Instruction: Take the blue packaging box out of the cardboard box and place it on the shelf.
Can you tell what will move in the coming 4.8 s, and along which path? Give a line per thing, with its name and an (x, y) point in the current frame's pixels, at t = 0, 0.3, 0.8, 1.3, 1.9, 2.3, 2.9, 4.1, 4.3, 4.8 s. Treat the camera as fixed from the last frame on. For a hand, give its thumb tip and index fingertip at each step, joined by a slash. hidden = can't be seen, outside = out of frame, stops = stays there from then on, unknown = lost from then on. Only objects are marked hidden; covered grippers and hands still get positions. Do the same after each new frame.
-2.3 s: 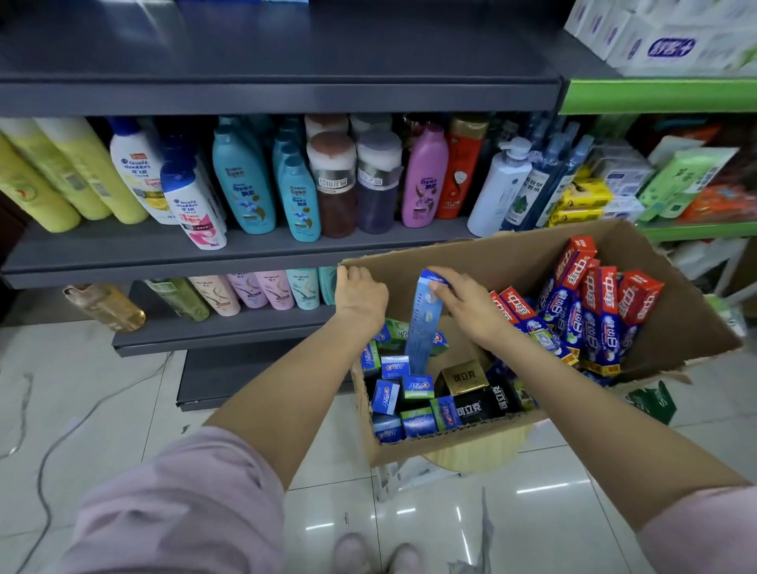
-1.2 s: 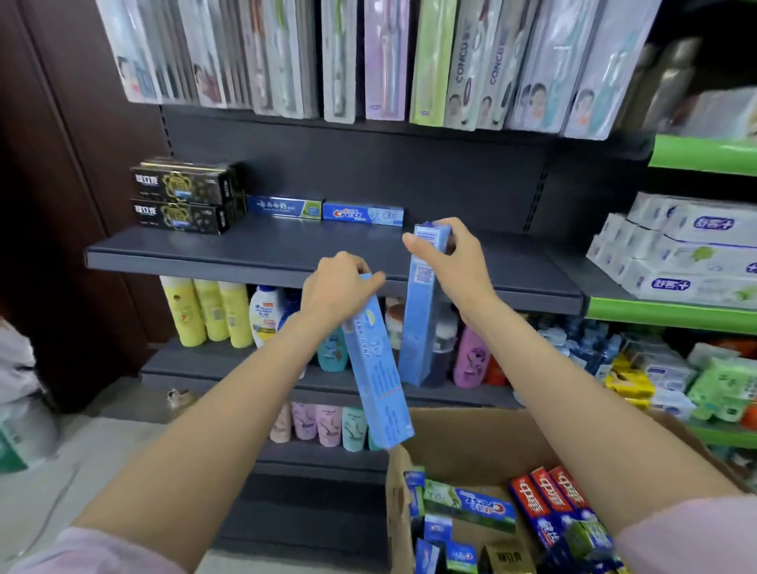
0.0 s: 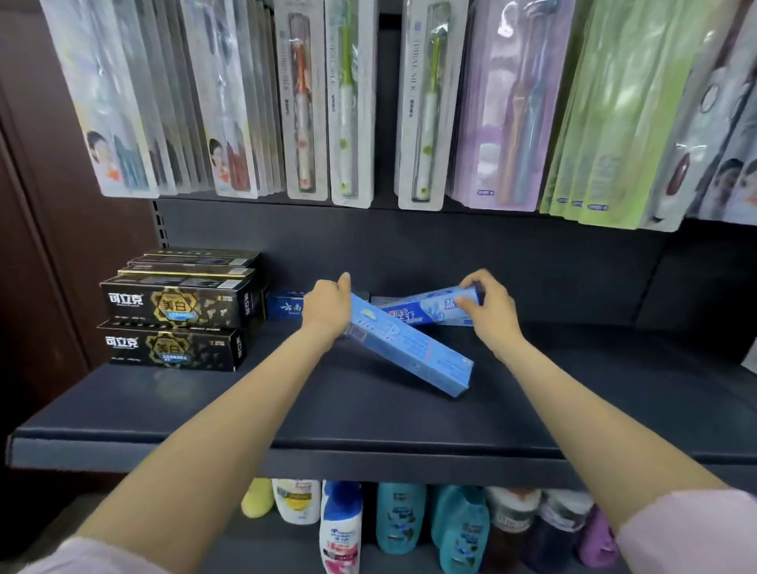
light blue Crest toothpaste box: (426, 308) (428, 314) (429, 323) stops
light blue Crest toothpaste box: (408, 346) (408, 341) (415, 306) (415, 290) (424, 290) (435, 284) (428, 295) (462, 304) stops
left hand: (344, 272)/(338, 300) (348, 271)/(347, 301) (366, 260)/(367, 279) (392, 272)/(378, 280) (417, 277)/(415, 282) (432, 268)/(429, 257) (394, 280)/(404, 272) outside outside outside
right hand: (462, 298)/(462, 290) (481, 312)/(470, 301) (418, 326)/(419, 297) (426, 296)/(419, 276) (421, 280)/(426, 290) (447, 283)/(442, 261) (461, 292)/(455, 273) outside outside outside

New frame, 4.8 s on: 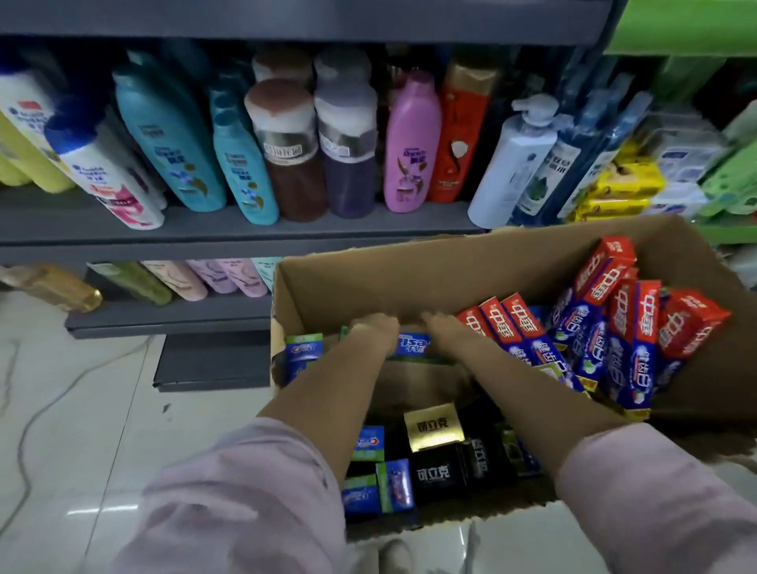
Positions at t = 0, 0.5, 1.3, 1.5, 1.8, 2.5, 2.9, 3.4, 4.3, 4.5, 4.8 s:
green and blue Crest toothpaste box: (405, 343) (420, 321) (446, 306) (473, 267) (410, 160) outside outside outside outside outside outside
red and blue Zhonghua toothpaste box: hidden (522, 353) (535, 331) (552, 292) (551, 174) outside outside outside outside stops
left hand: (391, 348)/(389, 330) (411, 343)/(402, 308) (468, 327)/(443, 301) (507, 269)/(479, 256) (416, 143)/(421, 144) outside outside outside outside outside outside
right hand: (427, 350)/(424, 318) (473, 328)/(491, 296) (510, 318)/(520, 295) (536, 260)/(529, 240) (533, 96)/(522, 89) outside outside outside outside outside outside

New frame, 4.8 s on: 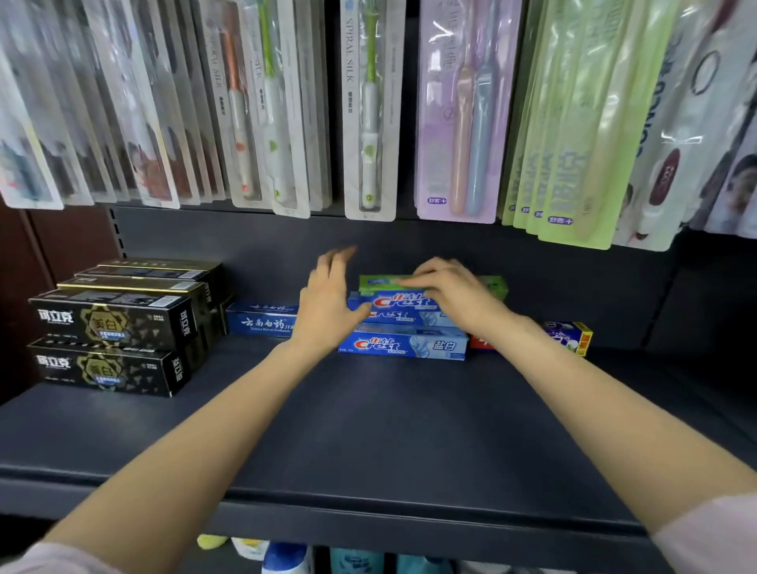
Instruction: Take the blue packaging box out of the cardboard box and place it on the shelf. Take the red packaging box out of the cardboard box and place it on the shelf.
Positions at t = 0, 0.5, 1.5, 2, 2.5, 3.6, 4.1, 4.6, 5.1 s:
green and blue Crest toothpaste box: (428, 285) (403, 314) (407, 319) stops
red and blue Zhonghua toothpaste box: outside outside outside outside outside outside (655, 399) (533, 314) (544, 312)
red and blue Zhonghua toothpaste box: outside outside outside outside outside outside (592, 377) (510, 292) (536, 324)
left hand: (369, 301)/(351, 247) (359, 322)/(366, 293) outside outside outside outside (611, 454)/(556, 383) (506, 333)/(478, 286) (534, 354)/(516, 304)
right hand: (426, 287)/(400, 273) (411, 324)/(400, 296) outside outside outside outside (668, 404)/(621, 360) (531, 299)/(530, 284) (562, 342)/(568, 272)

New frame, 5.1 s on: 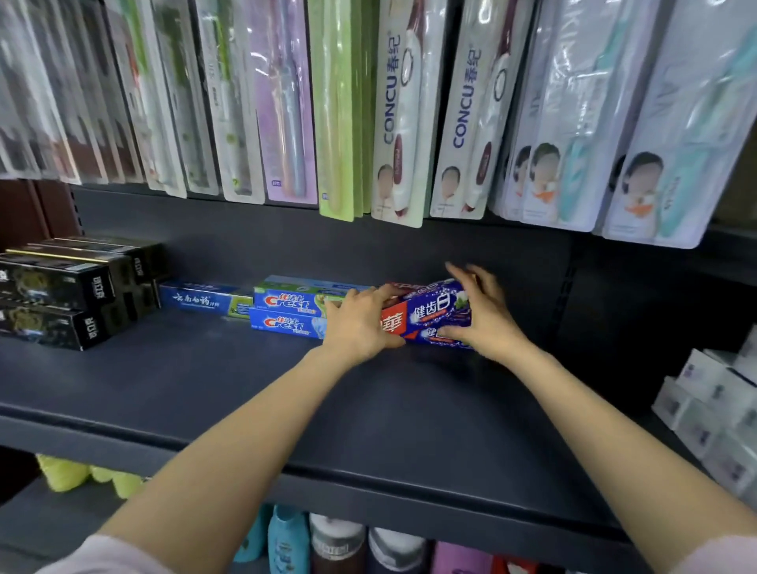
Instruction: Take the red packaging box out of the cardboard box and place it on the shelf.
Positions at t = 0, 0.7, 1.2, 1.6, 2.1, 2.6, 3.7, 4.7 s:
red and blue Zhonghua toothpaste box: (416, 311) (438, 324) (435, 344) (453, 357) stops
left hand: (402, 338)/(397, 291) (426, 344)/(428, 294) (405, 340)/(421, 312) (420, 373)/(425, 355) outside outside outside outside
right hand: (438, 330)/(451, 264) (460, 316)/(507, 258) (472, 354)/(465, 318) (479, 381)/(473, 358) outside outside outside outside

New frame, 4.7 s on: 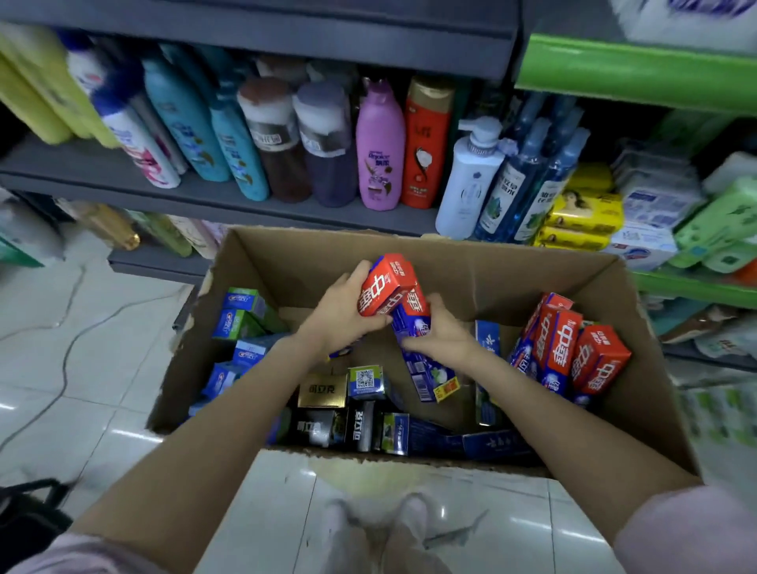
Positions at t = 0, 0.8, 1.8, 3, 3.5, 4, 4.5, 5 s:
red and blue Zhonghua toothpaste box: (422, 343) outside outside stops
red and blue Zhonghua toothpaste box: (369, 298) outside outside outside outside stops
red and blue Zhonghua toothpaste box: hidden hidden hidden hidden hidden (506, 377) (532, 357) (491, 333)
left hand: (394, 318)/(380, 273) outside outside outside outside (424, 224)/(427, 234) (498, 323)/(485, 323) (510, 327)/(494, 300)
right hand: (400, 341)/(416, 309) outside outside outside outside (494, 253)/(486, 250) (542, 316)/(562, 302) (520, 272)/(514, 283)

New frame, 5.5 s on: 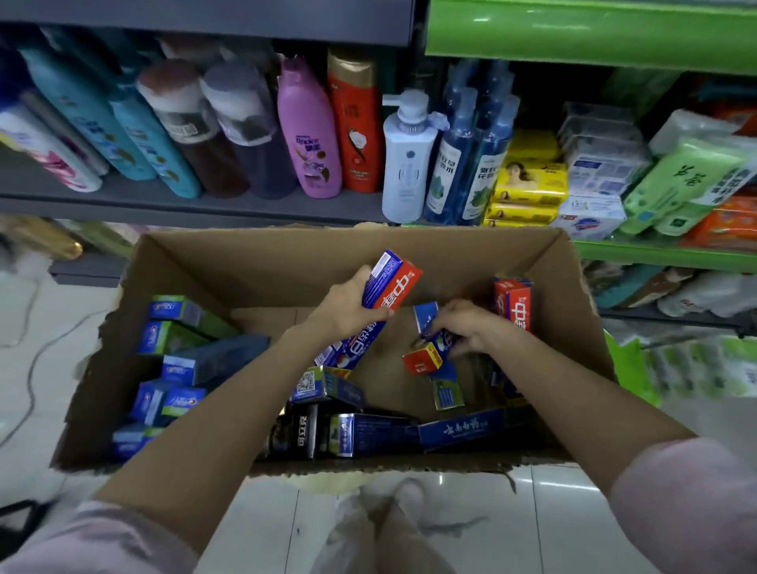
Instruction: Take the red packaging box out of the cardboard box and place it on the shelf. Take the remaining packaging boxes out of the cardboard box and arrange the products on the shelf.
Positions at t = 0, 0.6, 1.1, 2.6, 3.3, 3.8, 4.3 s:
red and blue Zhonghua toothpaste box: (434, 348) (364, 267) outside outside stops
red and blue Zhonghua toothpaste box: (369, 310) (301, 269) outside outside outside stops
left hand: (397, 310)/(380, 277) (329, 239)/(319, 218) outside outside outside (205, 8)/(221, 32) (393, 271)/(391, 282)
right hand: (427, 332)/(433, 319) (357, 248)/(355, 232) outside outside outside (284, 32)/(269, 32) (479, 290)/(492, 261)

